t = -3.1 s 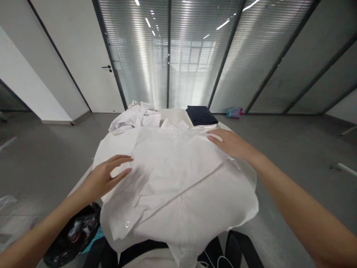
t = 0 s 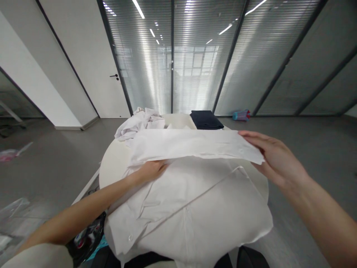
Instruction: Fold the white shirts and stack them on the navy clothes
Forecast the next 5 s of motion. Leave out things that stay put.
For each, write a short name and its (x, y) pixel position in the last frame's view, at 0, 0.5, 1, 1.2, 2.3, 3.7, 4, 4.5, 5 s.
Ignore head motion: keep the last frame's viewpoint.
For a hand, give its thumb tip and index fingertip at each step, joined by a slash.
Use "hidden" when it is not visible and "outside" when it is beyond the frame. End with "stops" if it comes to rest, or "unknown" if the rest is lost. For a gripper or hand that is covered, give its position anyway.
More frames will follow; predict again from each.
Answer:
white long-sleeved shirt: (181, 194) (180, 192) (185, 193) (187, 193) (183, 190) (181, 178) (179, 179) (180, 182) (178, 184)
left hand: (166, 165)/(169, 158) (159, 157)/(160, 152) unknown
right hand: (239, 134)/(237, 130) (263, 188)/(261, 188) (252, 201)/(249, 202) (250, 202)/(250, 201) (209, 136)/(212, 136) (182, 123)/(183, 120) (190, 131)/(186, 133) (176, 135)/(177, 130) (179, 137)/(178, 131)

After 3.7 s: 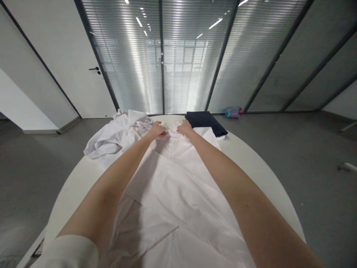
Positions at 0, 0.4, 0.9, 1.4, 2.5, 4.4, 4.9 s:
white long-sleeved shirt: (177, 205) (175, 212) (176, 213) (174, 221) (170, 219) hidden outside
left hand: (171, 125)/(170, 124) (157, 144)/(160, 143) (168, 143)/(168, 135) (166, 154)/(168, 151) outside unknown
right hand: (176, 129)/(177, 125) (187, 141)/(182, 143) (168, 146)/(170, 138) (173, 151)/(172, 141) (233, 179)/(227, 172) unknown

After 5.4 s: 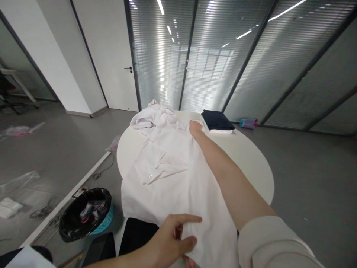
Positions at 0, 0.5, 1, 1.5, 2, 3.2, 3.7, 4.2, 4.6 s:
white long-sleeved shirt: (176, 182) (177, 186) (180, 180) (188, 180) (194, 177) (189, 178) (187, 179) (197, 172) (196, 169)
left hand: (201, 241)/(197, 220) (193, 252)/(192, 221) (130, 197)/(124, 194) (140, 195)/(140, 198) (141, 162)/(149, 171) (188, 122)/(184, 122) (187, 123)/(185, 120) (197, 126)/(196, 125) (202, 157)/(205, 149)

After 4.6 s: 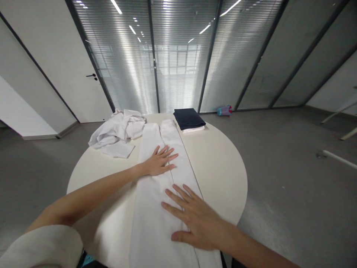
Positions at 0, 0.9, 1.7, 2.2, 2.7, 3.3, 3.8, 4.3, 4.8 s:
white long-sleeved shirt: (166, 185) (165, 184) (166, 188) (166, 198) (163, 178) (161, 173) (162, 169) (164, 199) (161, 218)
left hand: (173, 166)/(177, 155) outside/(160, 243) outside/(141, 261) outside/(141, 250) (125, 219)/(123, 233) (129, 184)/(125, 166) (162, 191)/(165, 172) outside/(164, 238) outside
right hand: (172, 241)/(162, 203) (210, 244)/(198, 230) (219, 262)/(201, 235) (224, 245)/(201, 235) (209, 207)/(204, 210) (196, 182)/(194, 171) (167, 197)/(168, 173) (175, 228)/(167, 207) outside/(170, 226)

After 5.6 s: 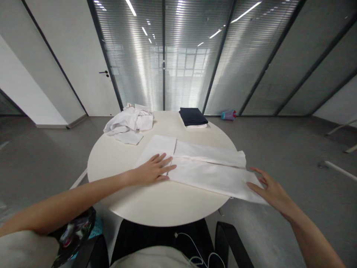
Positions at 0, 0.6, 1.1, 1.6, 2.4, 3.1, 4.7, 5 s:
white long-sleeved shirt: (192, 165) (189, 167) (174, 184) (172, 167) (172, 157) (174, 159) (169, 156) (169, 155)
left hand: (168, 179)/(176, 168) (171, 192)/(181, 180) (130, 220)/(154, 217) (140, 189)/(146, 187) (164, 156)/(170, 151) (181, 167)/(184, 153) unknown
right hand: (247, 180)/(249, 169) (235, 201)/(227, 192) (215, 236)/(196, 222) (205, 191)/(198, 195) (179, 165)/(177, 153) (186, 139)/(183, 138) (181, 160)/(177, 161) (179, 166)/(176, 167)

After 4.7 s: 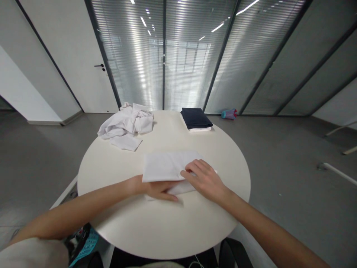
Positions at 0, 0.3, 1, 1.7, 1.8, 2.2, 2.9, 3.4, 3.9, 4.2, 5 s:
white long-sleeved shirt: (173, 170) (172, 167) (175, 172) (183, 176) (184, 173) (179, 171) (179, 161) (194, 88) (198, 111) stops
right hand: (186, 175)/(182, 176) (183, 181)/(180, 181) (173, 160)/(174, 149) (192, 163)/(192, 161) (196, 165)/(199, 168) (195, 169)/(190, 161) (190, 164)/(188, 153) (209, 99)/(213, 91) (209, 117)/(209, 114) (202, 118)/(204, 114) (181, 143)/(179, 140)

